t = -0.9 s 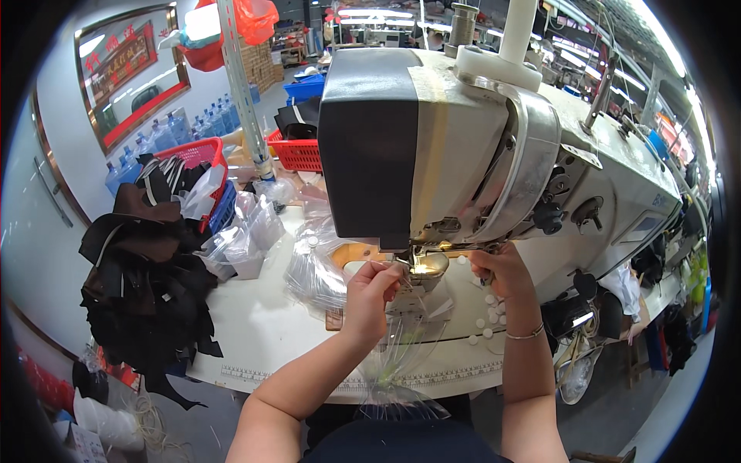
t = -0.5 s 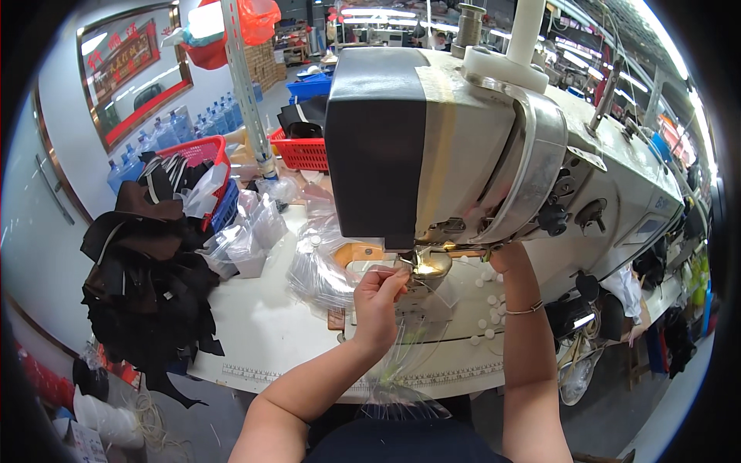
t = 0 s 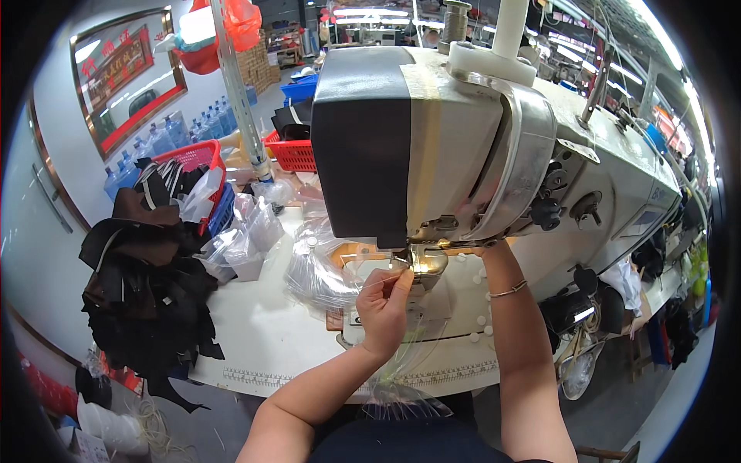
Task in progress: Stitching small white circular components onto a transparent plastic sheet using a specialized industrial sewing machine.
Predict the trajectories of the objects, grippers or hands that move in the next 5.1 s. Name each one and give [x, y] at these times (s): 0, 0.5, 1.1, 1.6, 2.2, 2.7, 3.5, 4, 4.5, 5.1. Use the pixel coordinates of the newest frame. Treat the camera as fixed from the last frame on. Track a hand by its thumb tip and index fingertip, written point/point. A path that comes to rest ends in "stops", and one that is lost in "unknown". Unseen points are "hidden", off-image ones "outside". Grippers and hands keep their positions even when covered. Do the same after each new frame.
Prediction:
metal thread snips: [463, 244] [426, 274] [350, 329] [369, 340] [373, 359] [376, 374] [383, 382] [401, 353] [455, 342] [508, 320]
clear plastic piece with white dot: [408, 284] [385, 274] [331, 334] [348, 340] [368, 374] [364, 379] [369, 397] [361, 387] [313, 252] hidden
left hand: [407, 274]/[406, 277] [384, 259]/[380, 258] [317, 337]/[313, 331] [339, 344]/[331, 332] [363, 388]/[366, 391] [357, 383]/[361, 391] [364, 385]/[361, 398] [355, 378]/[360, 384] [309, 247]/[300, 234] [333, 270]/[323, 241]
right hand: [461, 220]/[460, 204] [487, 261]/[486, 250] [356, 345]/[362, 324] [362, 348]/[368, 331] [443, 426]/[452, 382] [387, 382]/[389, 363] [397, 385]/[391, 373] [406, 354]/[405, 346] [461, 345]/[457, 340] [502, 322]/[505, 320]

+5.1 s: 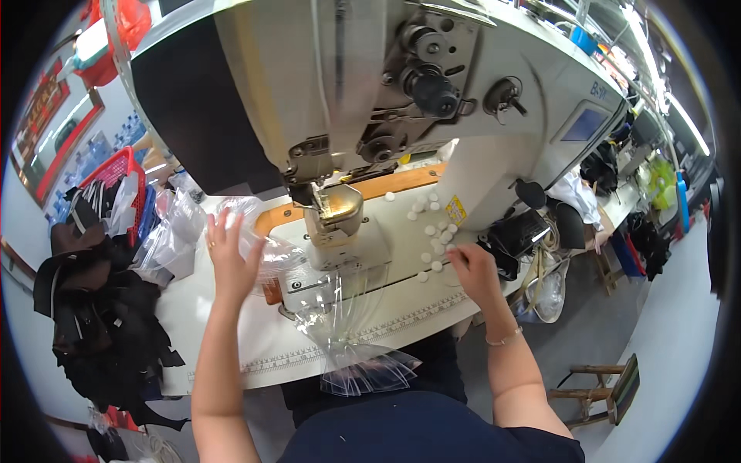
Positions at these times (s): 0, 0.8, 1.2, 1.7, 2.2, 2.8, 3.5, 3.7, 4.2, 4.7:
metal thread snips: [459, 253] [434, 270] [450, 279] [439, 291] [443, 279] [441, 279] [446, 276] [444, 283] [435, 292] [458, 249]
small white disc: [423, 277] [425, 280] [426, 282] [427, 285] [421, 288] [421, 297] [424, 292] [422, 292] [419, 301] [401, 274]
left hand: [259, 241]/[241, 215] [397, 305]/[396, 286] [415, 293]/[418, 280] [416, 295]/[421, 283] [406, 294]/[410, 286] [405, 297]/[409, 289] [407, 299]/[410, 292] [409, 296]/[407, 291] [409, 296]/[406, 294] [393, 278]/[394, 282]
right hand: [452, 257]/[455, 254] [423, 276]/[425, 268] [426, 288]/[419, 285] [423, 296]/[420, 293] [421, 293]/[418, 292] [420, 294]/[418, 294] [423, 292]/[422, 294] [420, 295]/[419, 294] [417, 296]/[420, 292] [439, 260]/[440, 260]

